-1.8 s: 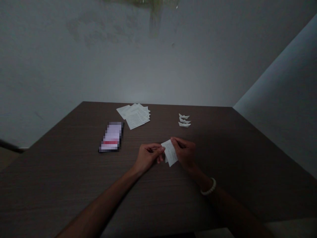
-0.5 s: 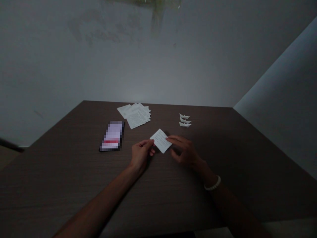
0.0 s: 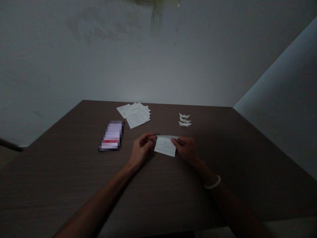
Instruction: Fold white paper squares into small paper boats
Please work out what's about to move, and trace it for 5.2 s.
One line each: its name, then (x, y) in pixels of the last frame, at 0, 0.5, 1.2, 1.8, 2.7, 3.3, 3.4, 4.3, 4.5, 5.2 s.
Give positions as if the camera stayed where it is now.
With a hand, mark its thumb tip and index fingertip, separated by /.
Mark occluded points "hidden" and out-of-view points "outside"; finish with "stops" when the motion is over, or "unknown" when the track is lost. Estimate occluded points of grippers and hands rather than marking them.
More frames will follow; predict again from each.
white printed paper square: (166, 145) (162, 152) (162, 154) (160, 155) (162, 155) (162, 155) (162, 155) (161, 151) stops
left hand: (153, 144)/(155, 135) (155, 147)/(158, 148) (151, 149)/(157, 150) (152, 150)/(156, 150) (160, 163)/(162, 153) (161, 163)/(162, 155) (161, 163)/(162, 155) (161, 159)/(160, 152) (161, 159)/(160, 150) (161, 158)/(160, 155)
right hand: (172, 140)/(173, 144) (167, 146)/(165, 145) (173, 149)/(165, 149) (170, 150)/(167, 149) (171, 150)/(167, 150) (172, 152)/(167, 151) (171, 151)/(167, 150) (171, 153)/(170, 150) stops

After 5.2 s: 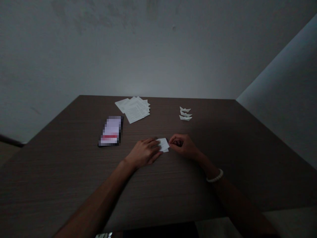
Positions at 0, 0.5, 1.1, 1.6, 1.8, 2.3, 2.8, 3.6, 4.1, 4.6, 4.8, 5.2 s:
white printed paper square: (161, 145) (162, 145) (160, 144) (160, 144) (159, 143) (160, 143) (160, 143) (159, 143) (161, 147) (163, 153) (165, 147) (167, 137)
left hand: (161, 153)/(160, 150) (161, 152)/(160, 150) (159, 152)/(160, 151) (159, 152)/(160, 152) (158, 151)/(159, 152) (159, 151)/(160, 152) (156, 150)/(159, 153) (152, 146)/(155, 147) (156, 147)/(158, 144) (158, 149)/(160, 144) (161, 147)/(160, 139) (160, 141)/(159, 135)
right hand: (170, 145)/(170, 145) (174, 153)/(170, 155) (173, 152)/(172, 155) (174, 152)/(170, 154) (173, 152)/(171, 154) (173, 147)/(170, 148) (169, 149)/(166, 149) (169, 149)/(166, 149) (166, 148)/(168, 149) (164, 151)/(163, 147) (166, 144)/(165, 144) (169, 137)/(168, 138)

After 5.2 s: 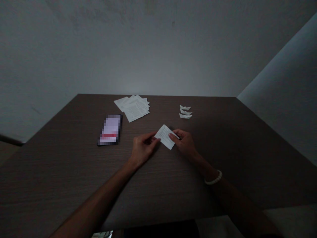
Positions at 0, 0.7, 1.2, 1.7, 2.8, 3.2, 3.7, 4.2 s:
white printed paper square: (166, 136) (166, 137) (166, 139) (169, 144) (170, 147) stops
left hand: (159, 140)/(158, 133) (158, 137)/(157, 132) (158, 136)/(157, 133) (161, 139)/(161, 137) (166, 142)/(165, 141) (166, 142)/(166, 142) (166, 143)/(165, 140) (166, 142)/(165, 140)

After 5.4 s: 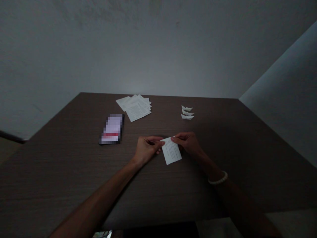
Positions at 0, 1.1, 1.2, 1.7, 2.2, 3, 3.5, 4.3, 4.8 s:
white printed paper square: (171, 150) (171, 148) (170, 149) (169, 149) (168, 150) (163, 152) stops
left hand: (166, 142)/(165, 140) (165, 140)/(164, 139) (164, 140)/(163, 140) (165, 141)/(164, 139) (161, 140)/(163, 143) (158, 143)/(159, 143) (160, 148)/(160, 145) (160, 147)/(156, 149) (159, 146)/(156, 149)
right hand: (171, 139)/(171, 141) (172, 137)/(172, 140) (171, 137)/(172, 140) (171, 137)/(172, 140) (169, 139)/(168, 141) (168, 144)/(169, 145) (168, 144)/(168, 143) (170, 151)/(167, 145) (171, 151)/(169, 151)

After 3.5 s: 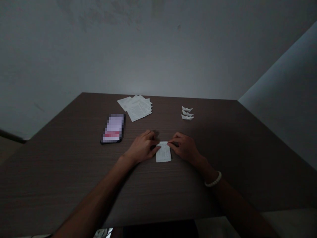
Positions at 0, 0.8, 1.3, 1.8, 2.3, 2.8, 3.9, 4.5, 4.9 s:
white printed paper square: (163, 151) (165, 151) (165, 151) (165, 151) (165, 151) (165, 151) (166, 146) (170, 145) (170, 145)
left hand: (160, 148)/(160, 145) (160, 146)/(157, 149) (160, 146)/(156, 148) (160, 146)/(156, 149) (160, 146)/(156, 149) (160, 146)/(156, 148) (163, 149)/(157, 150) (165, 152)/(162, 154) (165, 148)/(163, 143)
right hand: (168, 144)/(168, 143) (170, 150)/(167, 145) (171, 150)/(170, 151) (175, 154)/(174, 157) (175, 154)/(168, 149) (178, 158)/(172, 157) (177, 158)/(175, 156) (174, 147)/(171, 145) (178, 146)/(170, 144)

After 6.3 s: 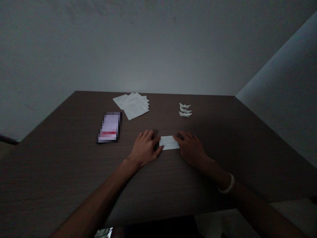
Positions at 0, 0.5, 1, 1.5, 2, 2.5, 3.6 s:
left hand: (163, 147)/(161, 139) (166, 147)/(168, 137) (164, 148)/(160, 140) (161, 146)/(160, 140) (162, 146)/(160, 140) (164, 147)/(161, 138) (159, 138)/(160, 137)
right hand: (182, 145)/(173, 136) (182, 145)/(174, 136) (182, 144)/(174, 136) (179, 153)/(163, 145) (186, 147)/(174, 137) (178, 142)/(174, 135) (171, 137)/(170, 139)

